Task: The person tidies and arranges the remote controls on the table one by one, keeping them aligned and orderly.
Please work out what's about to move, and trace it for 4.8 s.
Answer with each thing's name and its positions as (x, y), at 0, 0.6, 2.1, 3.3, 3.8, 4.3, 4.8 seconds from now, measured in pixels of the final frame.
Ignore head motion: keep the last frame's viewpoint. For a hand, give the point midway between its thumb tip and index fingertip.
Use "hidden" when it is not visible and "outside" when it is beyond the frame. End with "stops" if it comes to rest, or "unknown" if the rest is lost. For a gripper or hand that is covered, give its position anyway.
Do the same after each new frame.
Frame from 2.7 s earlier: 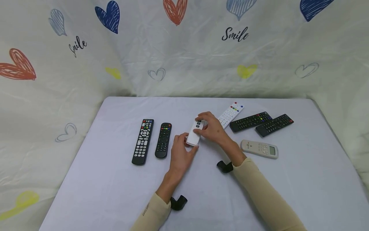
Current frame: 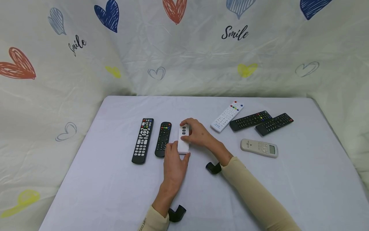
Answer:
left hand: (190, 149) (189, 148) (209, 141) (217, 135) (219, 133) (220, 132) (219, 130)
right hand: (186, 132) (186, 131) (221, 114) (237, 110) stops

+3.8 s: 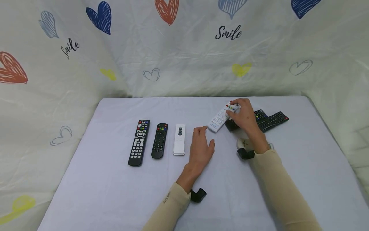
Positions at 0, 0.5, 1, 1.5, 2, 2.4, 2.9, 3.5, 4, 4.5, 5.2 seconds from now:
long white remote with colored buttons: (222, 117) (222, 117) (222, 118) (219, 121) (218, 123) (216, 125) (214, 128) (210, 130) (208, 133) (205, 135) (203, 137)
left hand: (215, 134) (216, 132) (215, 130) (216, 131) (216, 134) (217, 137) (216, 141) (214, 143) (213, 147) (211, 150) (209, 152)
right hand: (235, 108) (235, 109) (234, 109) (230, 112) (228, 113) (227, 114) (223, 117) (219, 119) (215, 121) (211, 123) (206, 125)

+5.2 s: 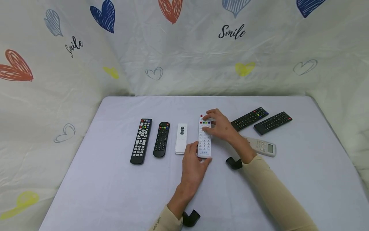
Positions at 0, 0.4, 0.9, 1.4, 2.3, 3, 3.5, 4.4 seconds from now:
left hand: (211, 152) (210, 153) (210, 154) (209, 155) (210, 151) (221, 143) (226, 140) (234, 137)
right hand: (208, 125) (206, 127) (205, 128) (205, 128) (209, 123) (230, 115) (245, 114) (258, 114)

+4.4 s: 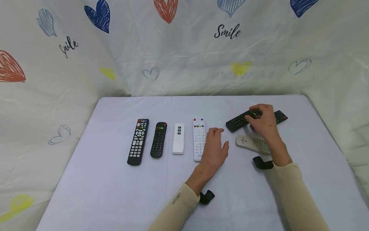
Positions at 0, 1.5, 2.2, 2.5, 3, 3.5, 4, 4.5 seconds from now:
long black remote control: (244, 120) (245, 119) (244, 119) (244, 121) (242, 121) (237, 124) (230, 129) (226, 133)
left hand: (231, 136) (236, 129) (236, 129) (236, 130) (236, 132) (236, 137) (235, 142) (233, 145)
right hand: (254, 113) (263, 111) (258, 112) (255, 113) (251, 113) (242, 114) (233, 117) (227, 121)

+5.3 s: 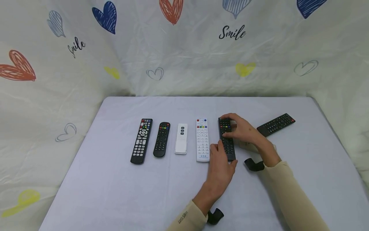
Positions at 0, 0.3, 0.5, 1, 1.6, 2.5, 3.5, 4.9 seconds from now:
left hand: (235, 151) (235, 152) (234, 152) (235, 152) (237, 150) (248, 144) (256, 143) (258, 150)
right hand: (227, 127) (227, 127) (226, 128) (226, 128) (230, 125) (257, 123) (277, 138) (279, 147)

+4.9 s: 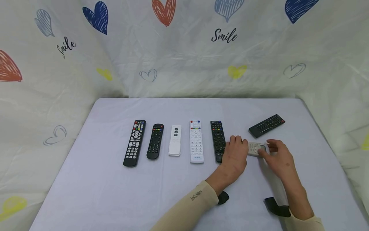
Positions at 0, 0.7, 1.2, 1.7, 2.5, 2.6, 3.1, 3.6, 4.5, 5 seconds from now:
beige air-conditioner remote with display: (251, 148) (255, 145) (256, 143) (255, 142) (250, 140) (249, 140) (244, 140) (241, 140) stops
left hand: (250, 150) (256, 148) (256, 146) (256, 147) (252, 150) (252, 149) (249, 148) stops
right hand: (270, 146) (272, 138) (269, 137) (266, 134) (256, 128) (255, 128) (248, 128) (244, 129) stops

